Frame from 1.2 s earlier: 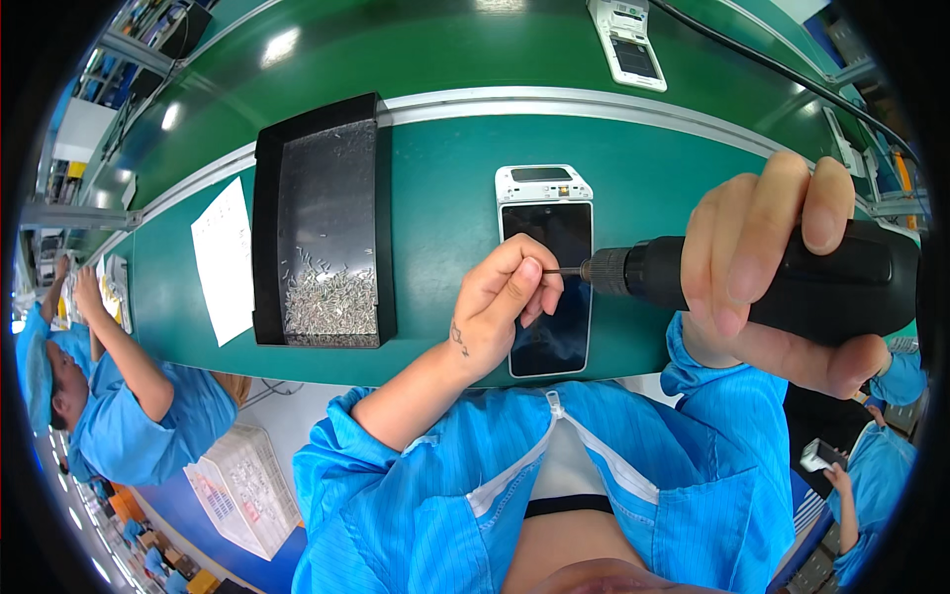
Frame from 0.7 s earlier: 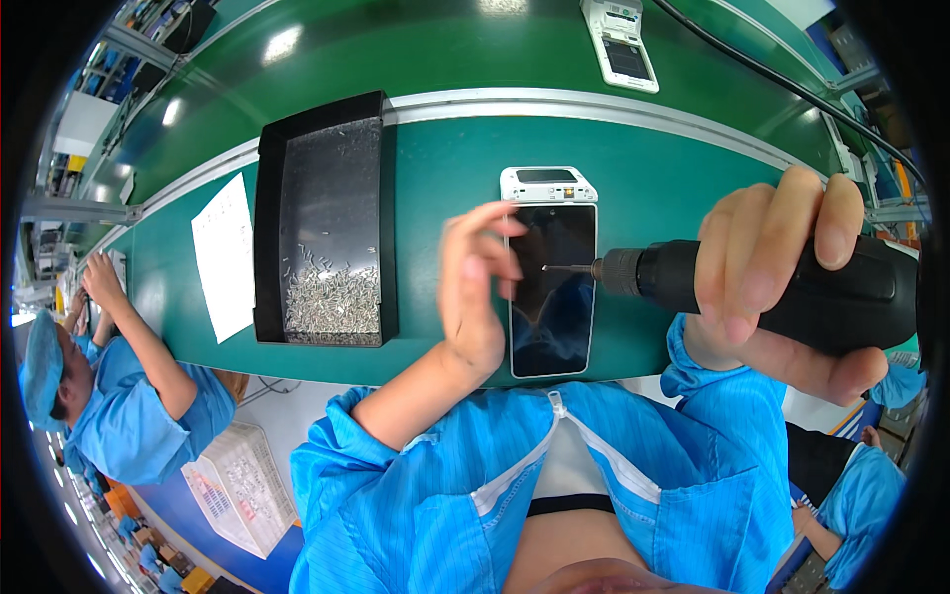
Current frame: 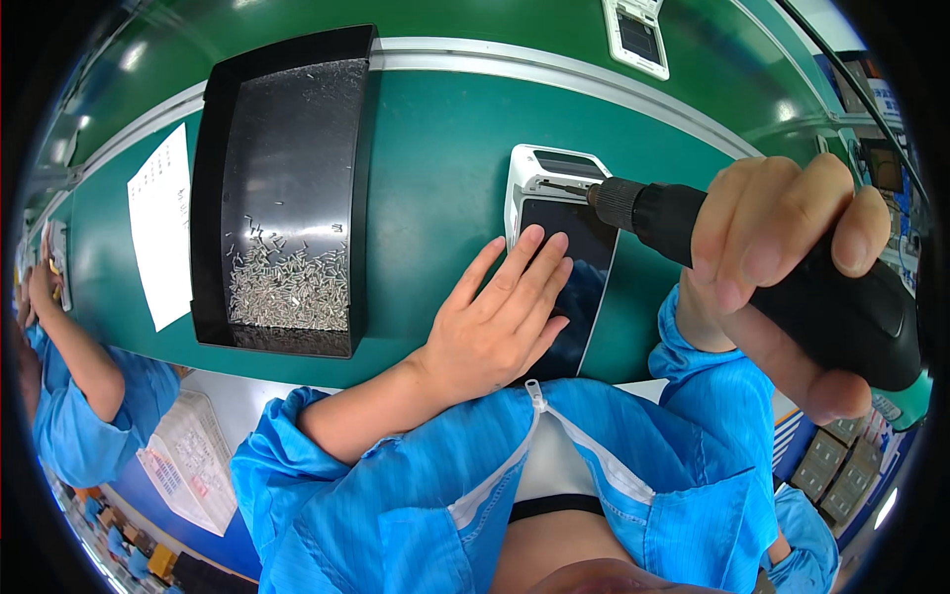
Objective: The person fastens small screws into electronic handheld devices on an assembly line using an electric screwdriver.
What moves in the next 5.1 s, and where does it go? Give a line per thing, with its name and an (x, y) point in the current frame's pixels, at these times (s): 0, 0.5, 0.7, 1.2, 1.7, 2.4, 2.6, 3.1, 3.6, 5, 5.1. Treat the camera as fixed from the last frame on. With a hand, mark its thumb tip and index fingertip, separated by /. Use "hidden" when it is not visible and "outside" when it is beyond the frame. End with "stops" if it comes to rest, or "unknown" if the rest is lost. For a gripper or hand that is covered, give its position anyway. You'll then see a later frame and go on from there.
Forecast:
black and green electric screwdriver: (772, 267) (768, 270) (773, 268) (767, 275) (751, 269) (747, 254) (749, 276) (864, 301) (869, 342) (849, 399) (849, 399)
small silver screw: (545, 183) (550, 182) (536, 185) (496, 194) hidden hidden hidden hidden hidden hidden hidden
small silver screw: hidden hidden hidden hidden hidden hidden hidden hidden hidden (557, 296) (616, 347)
left hand: (552, 320)/(562, 265) (555, 322)/(562, 268) (552, 322)/(561, 267) (558, 320)/(563, 265) (559, 322)/(562, 272) (559, 322)/(567, 268) (551, 318)/(553, 266) (326, 232)/(325, 211) (286, 199)/(285, 193) (541, 298)/(530, 269) (542, 293)/(540, 266)
right hand: (810, 455)/(856, 256) (791, 465)/(843, 278) (799, 467)/(824, 235) (774, 493)/(778, 224) (737, 565)/(784, 203) (744, 492)/(729, 231) (761, 463)/(725, 203) unknown

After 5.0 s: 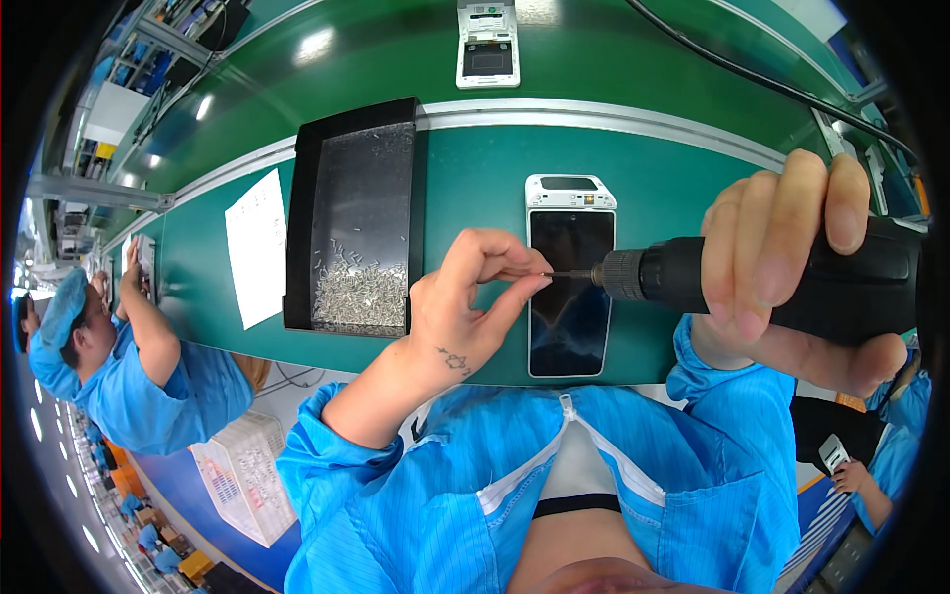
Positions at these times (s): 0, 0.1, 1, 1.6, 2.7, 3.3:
black and green electric screwdriver: (784, 276) (781, 274) (782, 228) (746, 214) (718, 204) (760, 206)
small silver screw: (548, 273) (548, 269) (618, 192) (612, 179) (583, 178) hidden
left hand: (539, 278)/(521, 251) (541, 276)/(527, 248) (585, 325)/(597, 268) stops
right hand: (856, 417)/(844, 242) (854, 419)/(836, 238) (833, 382)/(807, 178) (796, 364)/(752, 174) (761, 363)/(711, 191) (826, 349)/(771, 165)

